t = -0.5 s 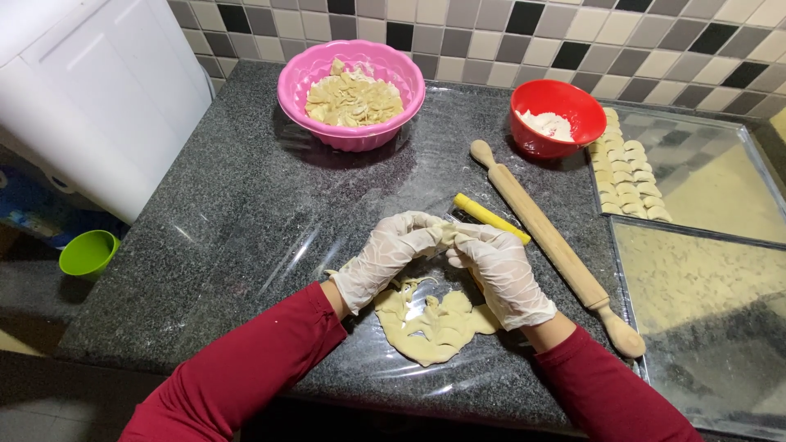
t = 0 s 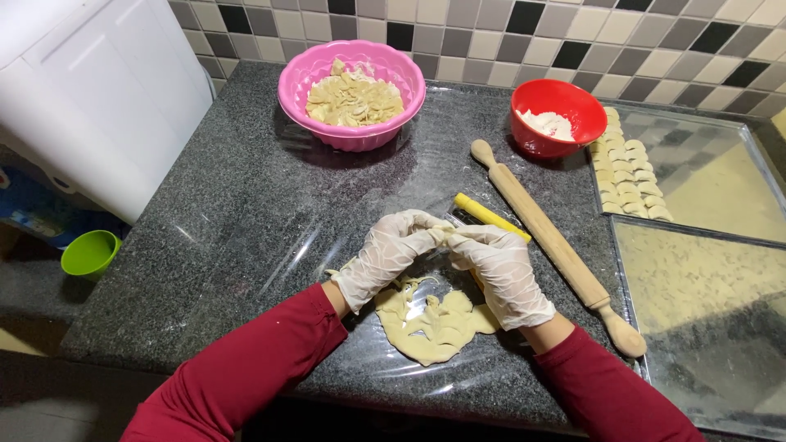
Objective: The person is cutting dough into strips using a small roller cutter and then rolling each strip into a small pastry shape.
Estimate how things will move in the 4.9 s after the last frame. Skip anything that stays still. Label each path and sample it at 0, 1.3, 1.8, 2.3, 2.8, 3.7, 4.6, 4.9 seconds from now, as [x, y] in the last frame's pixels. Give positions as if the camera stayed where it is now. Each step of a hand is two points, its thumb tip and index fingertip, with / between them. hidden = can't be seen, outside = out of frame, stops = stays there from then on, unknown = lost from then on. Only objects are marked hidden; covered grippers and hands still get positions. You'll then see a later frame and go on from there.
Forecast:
small folded dough piece: [445, 233] [414, 237] [414, 238] [414, 234] [439, 248] [431, 246] hidden hidden
metal dough cutter with yellow handle: [490, 220] [490, 220] [490, 220] [490, 220] [490, 220] [481, 216] [442, 241] [443, 241]
orange pastry brush: [476, 277] [467, 267] [458, 269] [458, 260] [482, 282] stops
left hand: [446, 233]/[448, 225] [413, 238]/[424, 224] [414, 238]/[423, 221] [418, 241]/[419, 229] [440, 240]/[447, 235] [427, 243]/[428, 238] [439, 238]/[445, 220] [438, 239]/[445, 222]
right hand: [441, 240]/[448, 232] [458, 238]/[460, 232] [465, 276]/[461, 267] [469, 268]/[471, 263] [452, 253]/[451, 242] [490, 218]/[487, 198] [473, 245]/[451, 229] [472, 245]/[453, 231]

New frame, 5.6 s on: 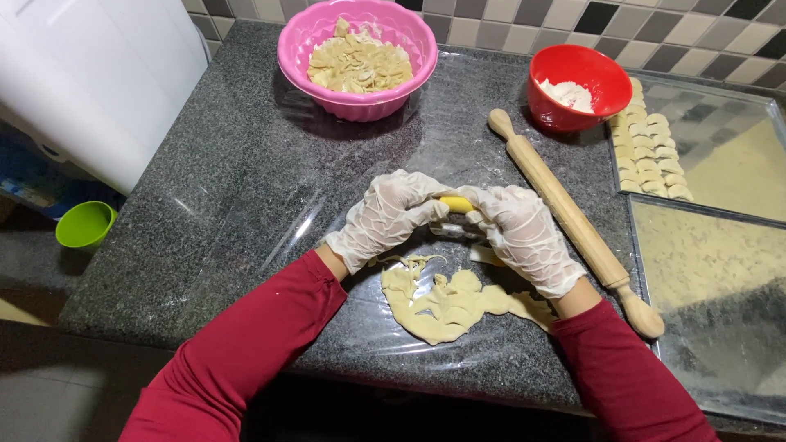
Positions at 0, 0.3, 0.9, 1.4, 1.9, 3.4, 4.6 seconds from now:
small folded dough piece: hidden [438, 223] [436, 201] [397, 170] [401, 191] [442, 228] [452, 241]
metal dough cutter with yellow handle: [457, 212] [496, 190] [509, 201] stops
thin dough strip: [414, 258] [414, 258] [414, 258] [414, 258] [398, 251] [464, 228] hidden
left hand: [449, 209]/[457, 192] [445, 227]/[445, 209] [439, 191]/[441, 194] [403, 171]/[408, 157] [401, 190]/[410, 199] [463, 251]/[463, 238] [455, 249]/[466, 245]
right hand: [476, 215]/[460, 193] [509, 192]/[501, 171] [456, 251]/[444, 240] [434, 266]/[421, 256] [431, 254]/[416, 234] [466, 213]/[471, 204] [461, 220]/[460, 209]

